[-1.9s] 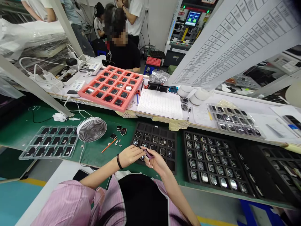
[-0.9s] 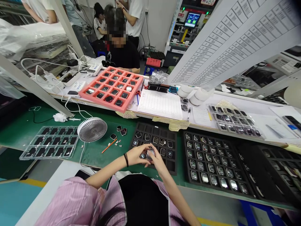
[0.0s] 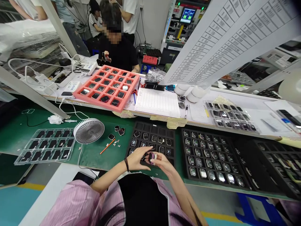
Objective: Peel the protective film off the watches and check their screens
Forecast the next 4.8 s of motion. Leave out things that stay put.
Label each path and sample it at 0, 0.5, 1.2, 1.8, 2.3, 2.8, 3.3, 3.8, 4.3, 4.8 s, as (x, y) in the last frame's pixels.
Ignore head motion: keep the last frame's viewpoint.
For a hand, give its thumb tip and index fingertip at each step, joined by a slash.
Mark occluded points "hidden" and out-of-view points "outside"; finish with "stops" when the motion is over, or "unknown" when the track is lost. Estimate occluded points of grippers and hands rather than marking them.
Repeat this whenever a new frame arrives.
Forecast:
purple smartwatch body: (153, 157) (168, 155) (173, 165) hidden hidden (156, 165) (153, 155) (157, 159) stops
dark smartwatch body: (150, 158) (166, 157) (171, 166) hidden hidden hidden (150, 157) (154, 160) (154, 161) (151, 157)
left hand: (149, 166)/(151, 148) (133, 144)/(134, 138) (129, 153)/(130, 146) (134, 143)/(135, 137) (129, 151)/(132, 145) (130, 157)/(132, 151) (135, 162)/(137, 155) (143, 161)/(144, 154) (144, 149)/(145, 144) (148, 160)/(154, 150)
right hand: (151, 160)/(149, 153) (166, 158)/(171, 148) (172, 170)/(170, 151) (179, 164)/(169, 149) (185, 167)/(171, 154) (159, 170)/(149, 152) (153, 156)/(150, 151) (157, 159)/(155, 154) stops

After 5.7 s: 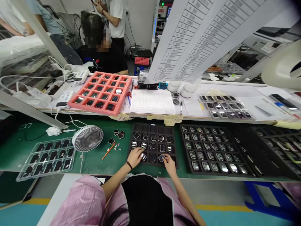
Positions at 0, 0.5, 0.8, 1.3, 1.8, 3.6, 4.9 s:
orange pry stick: (109, 151) (111, 147) (110, 145) (121, 145) (131, 137) (113, 142) (135, 140)
purple smartwatch body: (161, 158) (157, 158) (155, 156) (148, 152) stops
black-screen smartwatch body: (145, 136) (145, 136) (145, 136) (134, 136) (138, 131) (136, 135) (140, 135)
left hand: (140, 155)/(143, 150) (109, 151)/(110, 150) (109, 149)/(110, 150) (124, 153)/(124, 152) (130, 142)/(133, 142) (119, 142)/(121, 148) (136, 139)/(138, 146)
right hand: (163, 157)/(162, 156) (160, 155)/(159, 157) (142, 139)/(141, 138) (131, 135)/(133, 135) (136, 126)/(135, 128) (134, 133)/(133, 134) (139, 130)/(139, 132)

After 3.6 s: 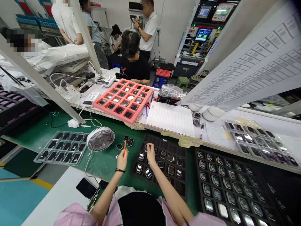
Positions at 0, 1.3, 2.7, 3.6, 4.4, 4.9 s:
orange pry stick: (125, 149) (148, 154) (132, 150) (133, 154) (156, 159) (156, 159)
black-screen smartwatch body: (148, 148) (153, 149) stops
left hand: (129, 149)/(129, 156) (148, 152)/(148, 160) (133, 152)/(131, 159) (132, 154)/(134, 157) (156, 158)/(154, 165) (156, 158)/(155, 165)
right hand: (146, 145)/(144, 145) (152, 143)/(152, 146) (155, 145)/(154, 146) (161, 150)/(162, 150) (160, 148)/(161, 150) (160, 147)/(160, 152)

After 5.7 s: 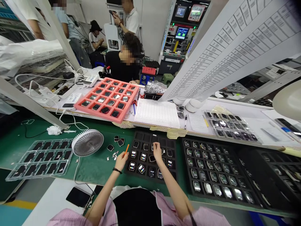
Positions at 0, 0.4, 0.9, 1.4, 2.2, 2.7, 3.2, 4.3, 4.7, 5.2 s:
orange pry stick: (122, 158) (114, 160) (123, 154) (147, 154) (146, 155) (139, 149) hidden (150, 177) (148, 166) (158, 157)
black-screen smartwatch body: (163, 151) (162, 149) (160, 149) (152, 150) (150, 152) (149, 152) (161, 150) stops
black-screen smartwatch body: (170, 153) (170, 153) (170, 153) (170, 153) (170, 153) (170, 153) (170, 153) (170, 153) (171, 152) (162, 152)
right hand: (153, 143)/(153, 145) (161, 148)/(160, 146) (160, 145)/(159, 145) (151, 143)/(151, 143) (148, 144)/(150, 149) (152, 146)/(151, 146) (161, 148)/(161, 147) (171, 166)/(169, 161) (169, 149)/(171, 151) (162, 147)/(161, 148)

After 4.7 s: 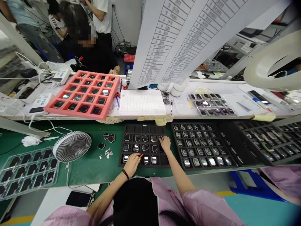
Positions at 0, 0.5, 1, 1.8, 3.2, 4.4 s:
orange pry stick: (140, 157) (147, 147) (146, 147) (141, 144) (146, 149) (134, 147)
black-screen smartwatch body: (161, 139) (150, 141) (150, 142) (144, 146) (151, 146) (147, 150)
left hand: (139, 159)/(142, 160) (145, 147)/(147, 153) (145, 147)/(146, 154) (143, 144)/(141, 152) (147, 150)/(147, 158) (136, 147)/(135, 154)
right hand: (159, 136)/(161, 138) (150, 137)/(150, 137) (149, 136)/(149, 140) (143, 142)/(142, 144) (150, 141)/(149, 142) (148, 145)/(148, 145)

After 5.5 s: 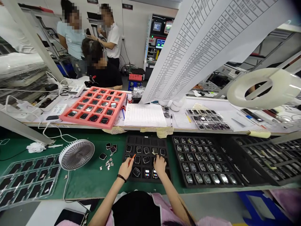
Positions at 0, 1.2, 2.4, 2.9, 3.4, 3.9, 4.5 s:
orange pry stick: (133, 158) (146, 158) (146, 161) (134, 157) (113, 163) (129, 162) (131, 163)
black-screen smartwatch body: hidden (150, 155) (149, 160) (147, 161) (158, 161) hidden hidden
left hand: (132, 159)/(133, 162) (146, 158)/(146, 166) (145, 160)/(143, 171) (136, 156)/(135, 164) (114, 162)/(115, 165) (129, 162)/(131, 165) (131, 163)/(133, 166)
right hand: (156, 160)/(155, 157) (149, 149)/(149, 152) (147, 153)/(150, 162) (149, 157)/(149, 157) (158, 159)/(156, 160) (148, 159)/(147, 157) (145, 160)/(146, 156)

